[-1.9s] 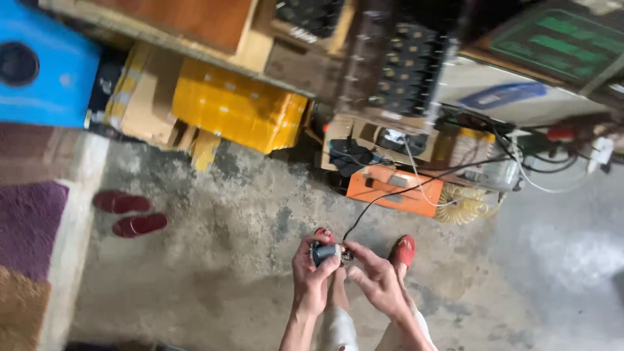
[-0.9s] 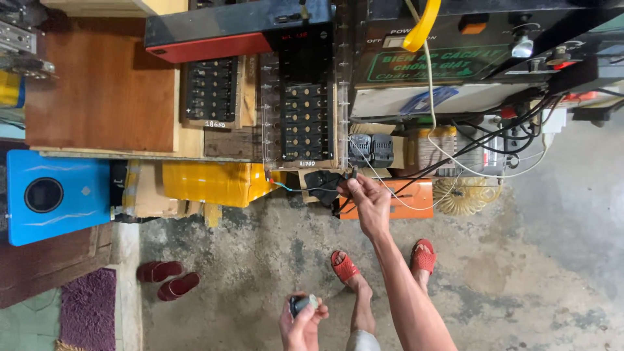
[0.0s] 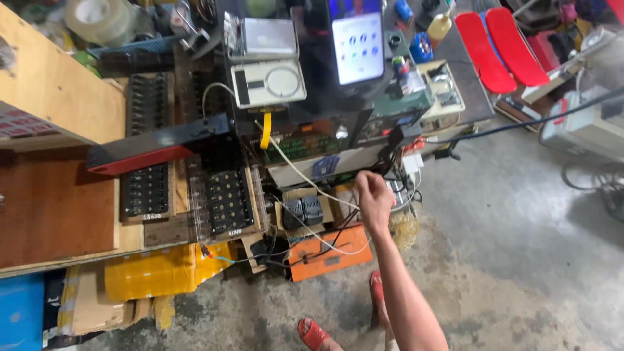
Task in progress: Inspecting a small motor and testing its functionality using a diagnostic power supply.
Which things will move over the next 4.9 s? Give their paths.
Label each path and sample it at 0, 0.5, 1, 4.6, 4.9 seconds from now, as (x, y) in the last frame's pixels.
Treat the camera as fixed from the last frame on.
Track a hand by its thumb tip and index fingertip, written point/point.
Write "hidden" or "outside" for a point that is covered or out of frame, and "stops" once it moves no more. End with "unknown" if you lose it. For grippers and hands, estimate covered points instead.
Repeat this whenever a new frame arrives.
small silver motor with white impeller: hidden hidden (385, 330) (474, 31) (469, 15)
right hand: (362, 176)/(359, 187) (381, 133)/(365, 150) (405, 198)/(399, 213) outside outside

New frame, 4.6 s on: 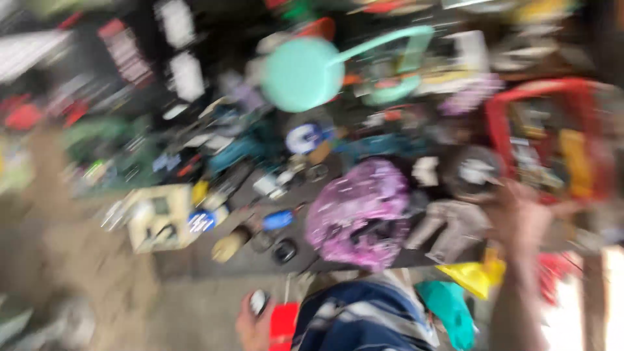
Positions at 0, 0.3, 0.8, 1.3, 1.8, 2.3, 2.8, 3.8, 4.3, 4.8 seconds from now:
small silver motor with white impeller: (257, 302) (251, 295) (248, 274) (251, 291) (246, 297) (232, 304) (242, 305) (214, 324) outside outside
black round plastic impeller cover: (284, 252) (284, 252) (284, 252) (284, 252) (280, 262) (307, 271) (279, 289) (235, 316) (185, 336) (174, 347)
left hand: (271, 301)/(256, 293) (265, 292)/(252, 283) (259, 277)/(244, 265) (256, 298)/(246, 277) (253, 306)/(242, 284) (240, 319)/(235, 289) (247, 322)/(245, 290) (224, 335)/(221, 298) outside/(154, 326) outside/(142, 341)
right hand: (485, 202)/(498, 193) (505, 191)/(499, 175) (416, 242)/(412, 234) (286, 280)/(288, 265) (278, 274)/(276, 251) (294, 287)/(305, 257) (282, 301)/(272, 275) (242, 327)/(231, 299) (198, 348)/(182, 320) outside/(177, 331)

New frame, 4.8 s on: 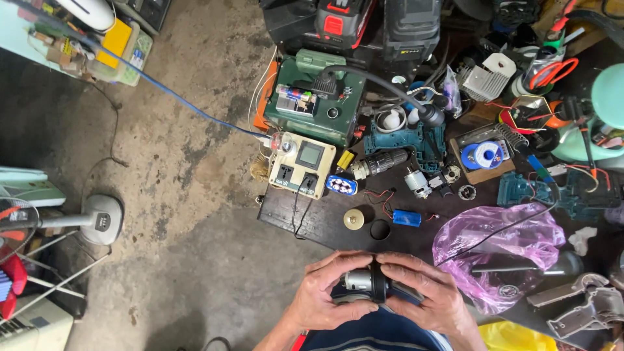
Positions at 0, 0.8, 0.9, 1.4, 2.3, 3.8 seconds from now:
black round plastic impeller cover: (378, 281) (372, 284) (371, 280) (371, 279) (371, 276) (361, 270)
thin black ring: (379, 229) (379, 229) (379, 229) (379, 229) (379, 229) (405, 255)
left hand: (376, 306)/(372, 260) (366, 305)/(363, 264) (363, 301)/(362, 263) (362, 289)/(361, 276) (362, 289)/(359, 275) (359, 291)/(362, 256)
right hand: (384, 296)/(382, 268) (377, 307)/(375, 266) (376, 306)/(374, 260) (374, 303)/(372, 257) (371, 299)/(370, 256) (417, 269)/(413, 264)

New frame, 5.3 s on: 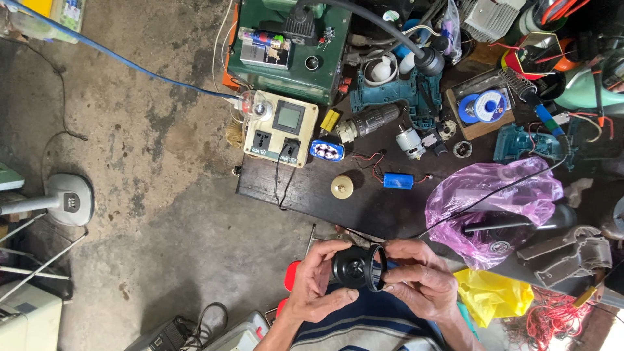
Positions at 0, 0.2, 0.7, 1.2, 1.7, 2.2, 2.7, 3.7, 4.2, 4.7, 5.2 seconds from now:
small silver motor with white impeller: (341, 267) (344, 261) (336, 260) (336, 258) (337, 250) (348, 257) (349, 267) (355, 249) (341, 251) (364, 239) (364, 238)
black round plastic impeller cover: (352, 266) (356, 263) (358, 253) (357, 248) (357, 246) (366, 260) (365, 268) (361, 249) (343, 253) (359, 257) (362, 260)
thin black ring: (376, 268) (379, 262) (368, 251) (364, 247) (354, 245) (367, 260) (367, 268) (365, 257) (373, 232) (367, 237) (360, 242)
left hand: (355, 292)/(348, 246) (361, 286)/(349, 243) (366, 277)/(350, 231) (364, 275)/(348, 228) (361, 263)/(353, 225) (370, 277)/(357, 251) (368, 288)/(361, 265) (344, 247)/(359, 232) (348, 267)/(351, 237) (365, 273)/(362, 242) (366, 277)/(360, 248)
right hand: (386, 285)/(385, 273) (388, 282)/(387, 269) (381, 271)/(380, 260) (378, 265)/(378, 253) (369, 266)/(372, 257) (381, 258)/(372, 240) (382, 261)/(371, 250) (380, 245)/(379, 240) (388, 235)/(393, 221) (383, 247)/(384, 235) (385, 255)/(380, 244)

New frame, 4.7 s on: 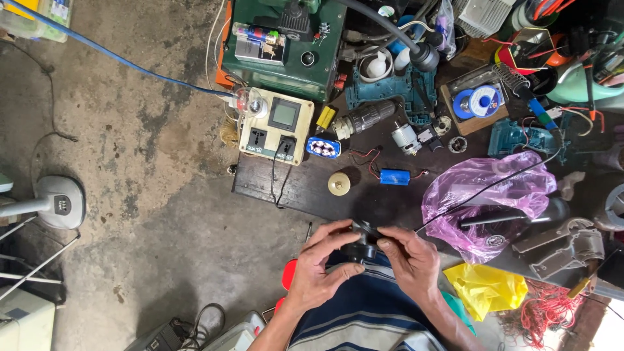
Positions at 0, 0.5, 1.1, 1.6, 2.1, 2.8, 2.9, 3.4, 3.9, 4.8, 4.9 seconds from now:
black round plastic impeller cover: (358, 252) (360, 255) (357, 255) (352, 250) (349, 242) (350, 240) (350, 240) (351, 239) (349, 236) (356, 224) (354, 225)
thin black ring: (365, 232) (358, 237) (357, 249) (353, 242) (351, 238) (353, 239) (353, 239) (353, 237) (350, 234) (357, 224) (355, 225)
left hand: (363, 268)/(360, 237) (365, 271)/(358, 243) (361, 270)/(355, 239) (354, 264)/(349, 232) (345, 254)/(345, 227) (345, 249)/(348, 228) (345, 248)/(347, 231) (347, 250)/(350, 221) (344, 240)/(346, 224) (349, 228)/(350, 216) (347, 228)/(349, 216)
right hand: (381, 242)/(381, 231) (383, 250)/(378, 239) (376, 260)/(372, 245) (366, 267)/(364, 239) (360, 258)/(363, 233) (364, 256)/(369, 226) (366, 257)/(374, 221) (363, 259)/(380, 235) (364, 256)/(377, 244) (368, 252)/(388, 238) (369, 252)/(390, 238)

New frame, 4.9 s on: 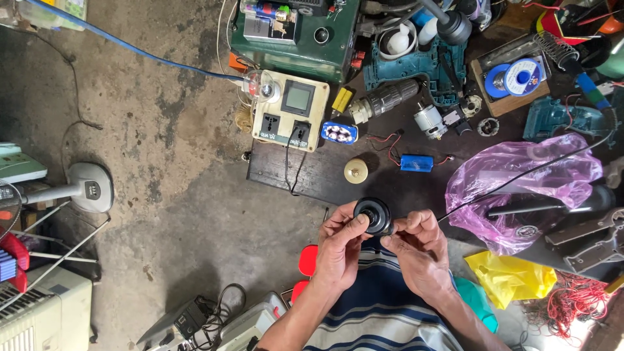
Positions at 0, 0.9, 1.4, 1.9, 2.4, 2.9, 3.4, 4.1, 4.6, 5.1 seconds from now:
small silver motor with white impeller: hidden (378, 225) (375, 232) (374, 240) (368, 245) (365, 243) (362, 230) (361, 236) (361, 231) (364, 235)
black round plastic impeller cover: (371, 215) (375, 245) (370, 251) (366, 261) (356, 265) (352, 259) (357, 251) (356, 257) (358, 251) (354, 248)
thin black ring: (372, 215) (376, 239) (371, 246) (367, 257) (358, 262) (355, 256) (358, 247) (357, 254) (359, 248) (356, 245)
left hand: (364, 219)/(366, 207) (369, 260)/(369, 230) (364, 267)/(365, 236) (356, 273)/(362, 250) (347, 281)/(355, 256) (336, 268)/(348, 242) (356, 263)/(353, 242) (354, 267)/(354, 248) (356, 262)/(357, 242) (354, 250)/(356, 237)
right hand: (386, 243)/(409, 229) (397, 251)/(412, 234) (394, 255)/(413, 240) (390, 266)/(398, 256) (376, 273)/(388, 264) (381, 269)/(385, 248) (373, 263)/(383, 247) (376, 268)/(391, 257) (382, 257)/(391, 252) (376, 248)/(383, 244)

